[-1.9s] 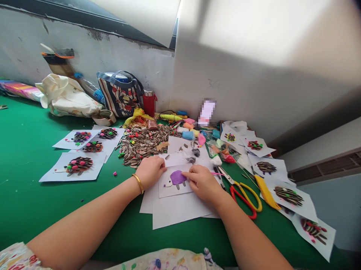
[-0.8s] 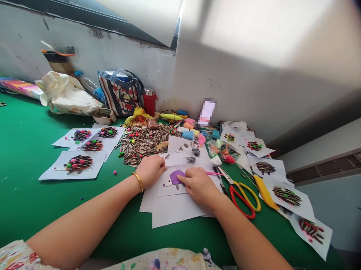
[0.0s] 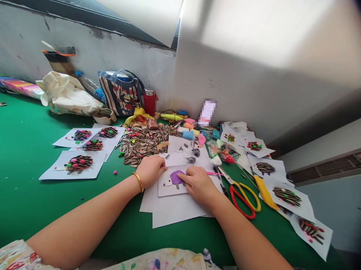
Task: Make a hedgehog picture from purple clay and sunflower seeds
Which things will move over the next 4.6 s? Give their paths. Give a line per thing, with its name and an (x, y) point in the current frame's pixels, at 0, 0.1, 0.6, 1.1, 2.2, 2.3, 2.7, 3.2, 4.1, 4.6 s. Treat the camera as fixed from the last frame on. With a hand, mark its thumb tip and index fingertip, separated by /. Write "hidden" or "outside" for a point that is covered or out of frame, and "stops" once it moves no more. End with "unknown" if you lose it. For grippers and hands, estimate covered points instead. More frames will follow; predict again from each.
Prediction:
right hand: (187, 181)/(178, 176) (187, 181)/(177, 176) (186, 180)/(177, 174) (186, 180)/(176, 175) (185, 181)/(175, 178) (185, 181)/(175, 179) (182, 184)/(172, 180) (186, 182)/(175, 177) (188, 180)/(177, 174) (195, 180)/(183, 179)

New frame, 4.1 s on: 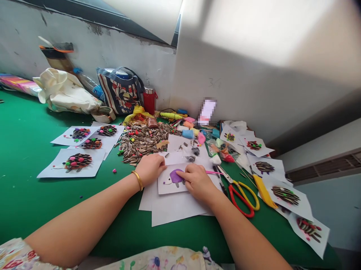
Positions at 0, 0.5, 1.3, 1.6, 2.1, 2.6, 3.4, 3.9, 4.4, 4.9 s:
left hand: (166, 166)/(162, 168) (166, 167)/(162, 168) (166, 166)/(162, 167) (166, 167)/(162, 168) (166, 167)/(162, 167) (166, 166)/(162, 167) (166, 166)/(162, 167) (166, 166)/(163, 167) (166, 167)/(162, 167) (169, 162)/(168, 161)
right hand: (187, 178)/(176, 173) (194, 179)/(182, 178) (192, 183)/(178, 181) (189, 184)/(176, 181) (182, 183)/(172, 179) (186, 181)/(175, 178) (190, 180)/(178, 177) (192, 178)/(179, 172) (193, 177)/(182, 170) (191, 173)/(186, 166)

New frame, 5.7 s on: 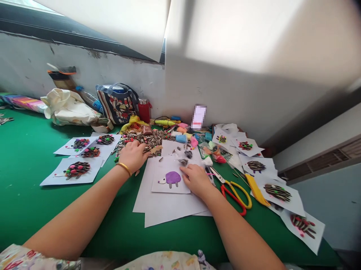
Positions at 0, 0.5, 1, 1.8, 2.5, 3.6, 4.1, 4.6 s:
handful of sunflower seeds: hidden (146, 138) (145, 144) (142, 155) (155, 173) (152, 169) (154, 176) (159, 176)
left hand: (151, 152)/(148, 147) (150, 142)/(148, 142) unknown
right hand: (184, 175)/(180, 169) (184, 175)/(180, 169) (184, 175)/(180, 169) (184, 174)/(177, 170) (161, 168)/(159, 169) (173, 159)/(170, 160) (160, 171)/(156, 168) (166, 166)/(161, 165)

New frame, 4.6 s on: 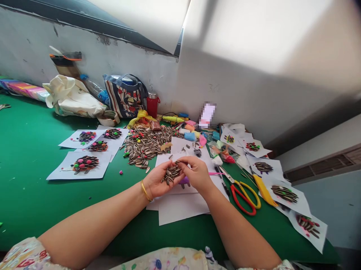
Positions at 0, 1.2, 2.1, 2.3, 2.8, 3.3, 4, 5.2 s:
handful of sunflower seeds: (171, 173) (163, 166) (163, 166) (164, 165) (165, 164) (171, 158) (171, 160) (168, 158)
single striped sunflower seed: (177, 162) (182, 178) (183, 173) (184, 173) (186, 171) (188, 172) (184, 175) (184, 174)
left hand: (173, 162)/(176, 162) (168, 155)/(168, 158) (168, 155)/(169, 158) (169, 154)/(170, 157) (169, 153)/(170, 157) (175, 148)/(177, 153) (175, 151)/(176, 154) (171, 150)/(172, 150)
right hand: (180, 163)/(176, 162) (186, 180)/(181, 181) (187, 174)/(185, 175) (187, 174)/(185, 175) (188, 172)/(186, 173) (191, 172)/(189, 173) (187, 174)/(184, 175) (195, 168)/(190, 165)

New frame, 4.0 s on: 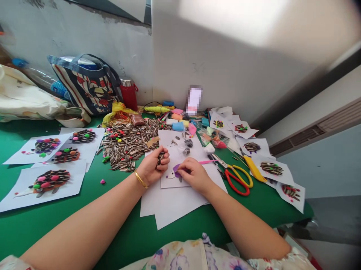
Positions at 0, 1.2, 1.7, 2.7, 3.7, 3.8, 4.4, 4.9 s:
single striped sunflower seed: hidden hidden hidden (181, 157) (179, 164) stops
right hand: (180, 170)/(177, 171) (188, 162)/(182, 160) (167, 158)/(165, 154) (185, 158)/(183, 158) (184, 164)/(179, 164) stops

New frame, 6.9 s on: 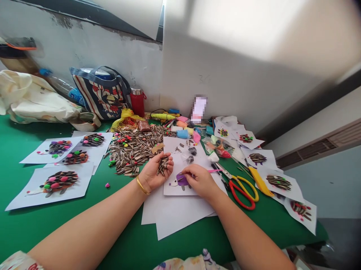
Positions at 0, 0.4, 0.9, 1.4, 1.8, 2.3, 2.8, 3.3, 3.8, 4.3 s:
right hand: (187, 174)/(181, 175) (187, 175)/(181, 175) (186, 175)/(180, 176) (183, 175)/(178, 177) (183, 176)/(178, 178) (183, 176)/(177, 178) (183, 177)/(177, 179) (185, 177)/(177, 179) (181, 173)/(175, 169) (180, 168)/(175, 168)

